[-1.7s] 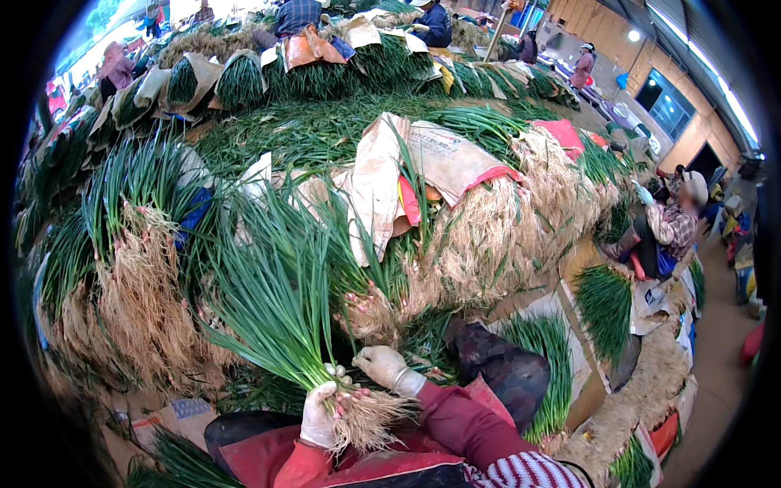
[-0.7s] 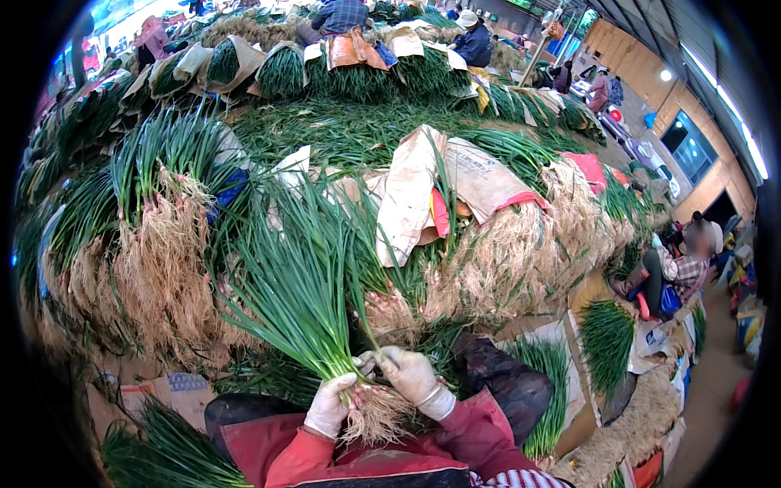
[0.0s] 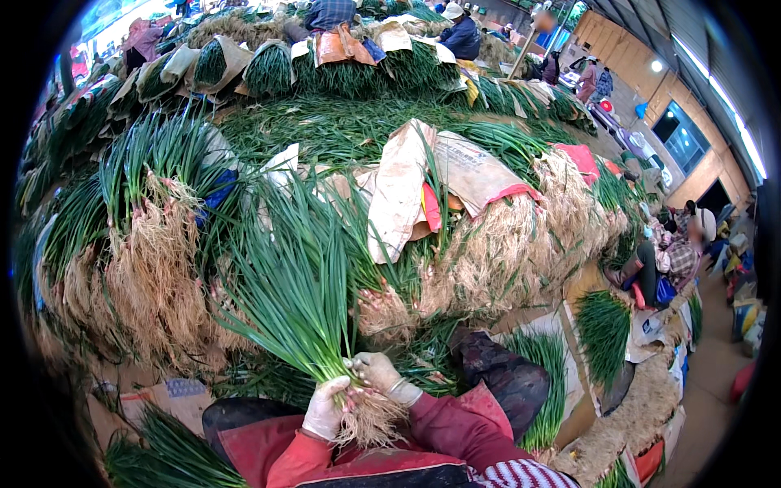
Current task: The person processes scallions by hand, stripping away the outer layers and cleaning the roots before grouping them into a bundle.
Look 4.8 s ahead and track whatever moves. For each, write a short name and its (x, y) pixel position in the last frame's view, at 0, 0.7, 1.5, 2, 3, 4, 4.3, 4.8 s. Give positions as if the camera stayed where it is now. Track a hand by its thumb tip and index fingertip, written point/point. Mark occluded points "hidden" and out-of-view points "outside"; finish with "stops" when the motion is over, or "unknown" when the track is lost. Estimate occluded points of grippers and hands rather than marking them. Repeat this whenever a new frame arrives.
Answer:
large scallion bundle: (307, 317) (291, 315) (297, 321) (299, 320) (259, 327) (284, 327) stops
left hand: (344, 378)/(350, 365) (333, 378)/(338, 356) (339, 378)/(350, 372) (343, 380)/(351, 368) (312, 385)/(326, 364) (318, 383)/(329, 362) (325, 379)/(343, 355) (326, 374)/(343, 359)
right hand: (352, 358)/(348, 360) (383, 295)/(383, 291) (353, 348)/(348, 358) (346, 342)/(349, 351) (389, 287)/(386, 265) (347, 368)/(352, 372) (367, 277)/(374, 271) (386, 283)/(391, 287)

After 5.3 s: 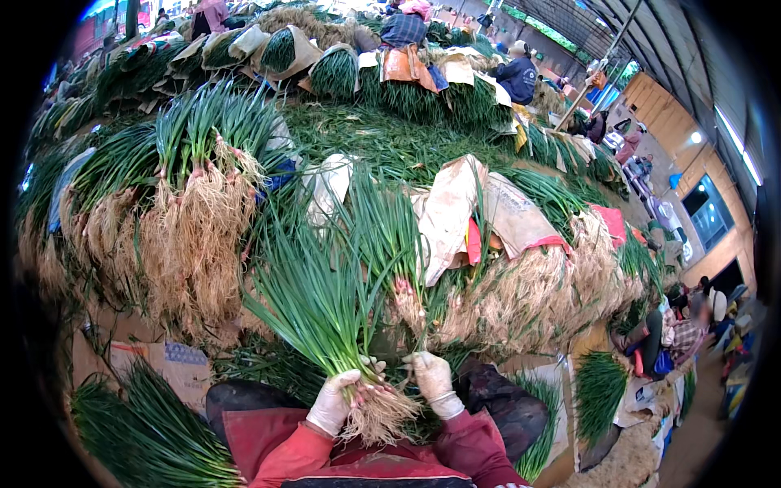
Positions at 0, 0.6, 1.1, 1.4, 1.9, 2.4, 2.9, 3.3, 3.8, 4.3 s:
left hand: (355, 373)/(367, 361) (352, 380)/(364, 376) (350, 375)/(360, 371) (341, 377)/(359, 370) (331, 371)/(345, 352) (350, 372)/(366, 355) (354, 377)/(369, 372) (345, 376)/(361, 359) (352, 374)/(370, 357) (357, 373)/(376, 360)
right hand: (411, 358)/(407, 363) (360, 350)/(364, 360) (371, 346)/(361, 357) (366, 353)/(354, 355) (399, 338)/(400, 326) (416, 326)/(413, 325) (366, 347)/(367, 361) (375, 365)/(379, 364) (411, 296)/(408, 298) (387, 350)/(388, 352)

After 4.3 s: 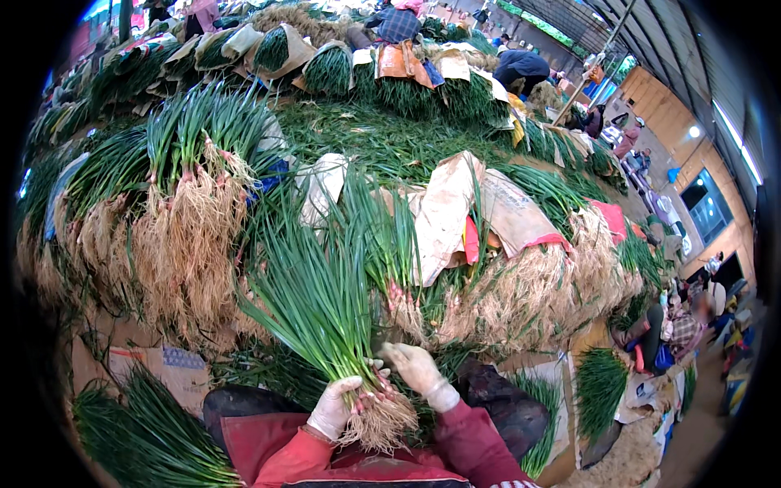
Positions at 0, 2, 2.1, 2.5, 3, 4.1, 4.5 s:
left hand: (357, 377)/(376, 364) (352, 377)/(373, 361) (354, 376)/(374, 359) (352, 377)/(373, 369) (330, 382)/(351, 361) (352, 378)/(362, 375) (369, 375)/(379, 376)
right hand: (388, 353)/(389, 355) (397, 334)/(402, 331) (394, 348)/(400, 344) (370, 336)/(361, 348) (365, 384)/(371, 385) (381, 346)/(370, 351) (385, 341)/(376, 343)

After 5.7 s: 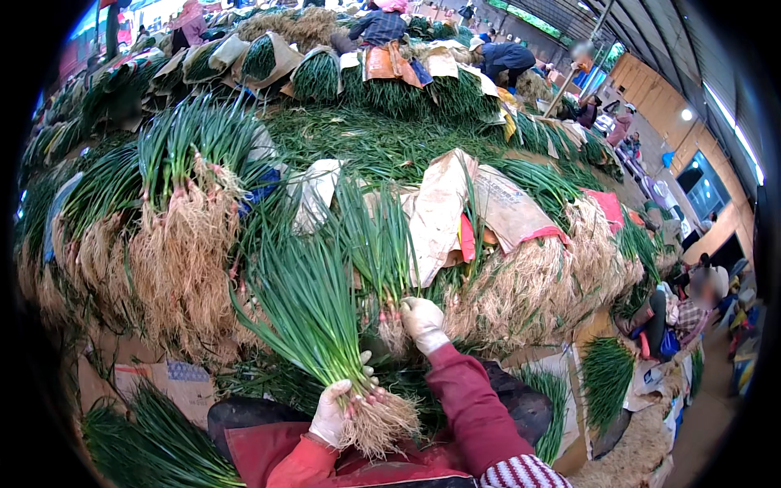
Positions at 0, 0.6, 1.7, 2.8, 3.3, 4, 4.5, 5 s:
large scallion bundle: (317, 329) (319, 326) (321, 326) (306, 331) (306, 333) (300, 321) (323, 315) (349, 328)
left hand: (347, 383)/(366, 360) (354, 377)/(372, 359) (353, 380)/(378, 364) (369, 374)/(378, 375) (380, 377)/(385, 375) (364, 348)/(368, 351) (373, 349)/(379, 352) (387, 378)/(392, 377)
right hand: (402, 305)/(405, 305) (395, 335)/(396, 338) (397, 345)/(398, 343) (380, 337)/(375, 339) (384, 369)/(383, 347) (377, 388)/(377, 379) (458, 388)/(454, 398) (361, 390)/(365, 363)

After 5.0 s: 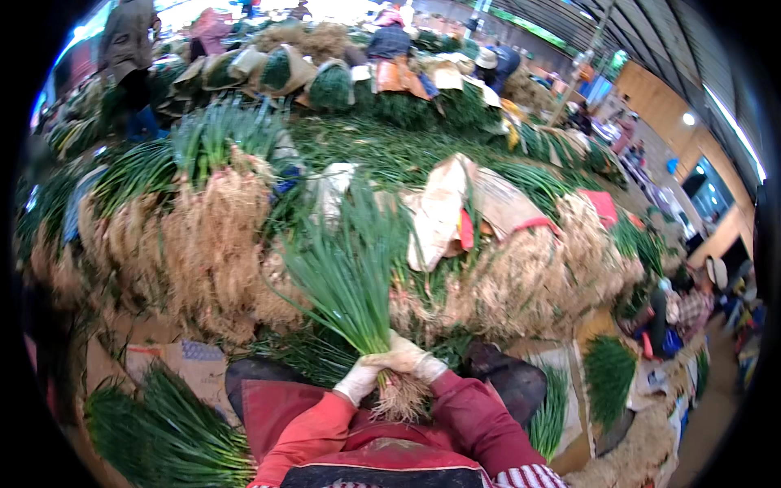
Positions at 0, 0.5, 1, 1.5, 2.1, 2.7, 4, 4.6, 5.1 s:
large scallion bundle: (354, 299) (379, 288) (608, 298) (540, 423) (543, 418) hidden hidden hidden hidden
small scallion bunch: hidden hidden hidden hidden hidden (382, 258) (347, 300) (361, 307) (344, 300)
left hand: (387, 351)/(392, 351) (395, 379)/(390, 347) (394, 358)/(396, 337) (390, 359)/(391, 344) (418, 356)/(421, 342) (363, 345)/(367, 336) (369, 338)/(379, 330) (371, 341)/(377, 337) (362, 334)/(371, 328)
right hand: (364, 357)/(368, 336) (379, 343)/(390, 332) (582, 356)/(590, 339) (531, 462)/(557, 448) (560, 353)/(561, 346) (384, 297)/(388, 302) (402, 291)/(412, 290) (371, 313)/(360, 320) (372, 363)/(380, 363)

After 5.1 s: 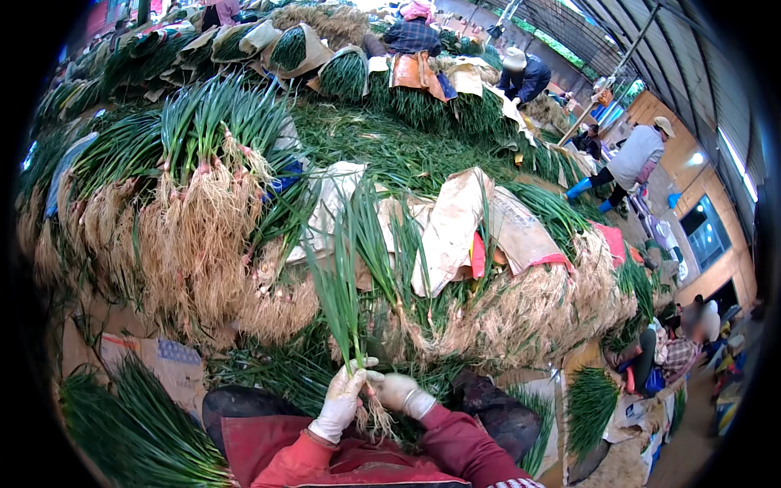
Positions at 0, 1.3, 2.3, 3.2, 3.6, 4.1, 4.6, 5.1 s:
small scallion bunch: (345, 327) (344, 335) (334, 337) (335, 330) (334, 332) (342, 330) (324, 334) (322, 330)
left hand: (363, 370)/(373, 362) (366, 378)/(365, 368) (358, 379)/(351, 355) (366, 372)/(371, 360) (371, 370)/(368, 361) (368, 374)/(370, 361) (344, 369)/(351, 368) (344, 373)/(351, 367)
right hand: (365, 389)/(373, 387) (376, 365)/(374, 365) (399, 363)/(402, 352) (402, 327)/(410, 327) (385, 375)/(389, 368) (392, 358)/(389, 351) (399, 343)/(391, 346) (366, 395)/(358, 390)

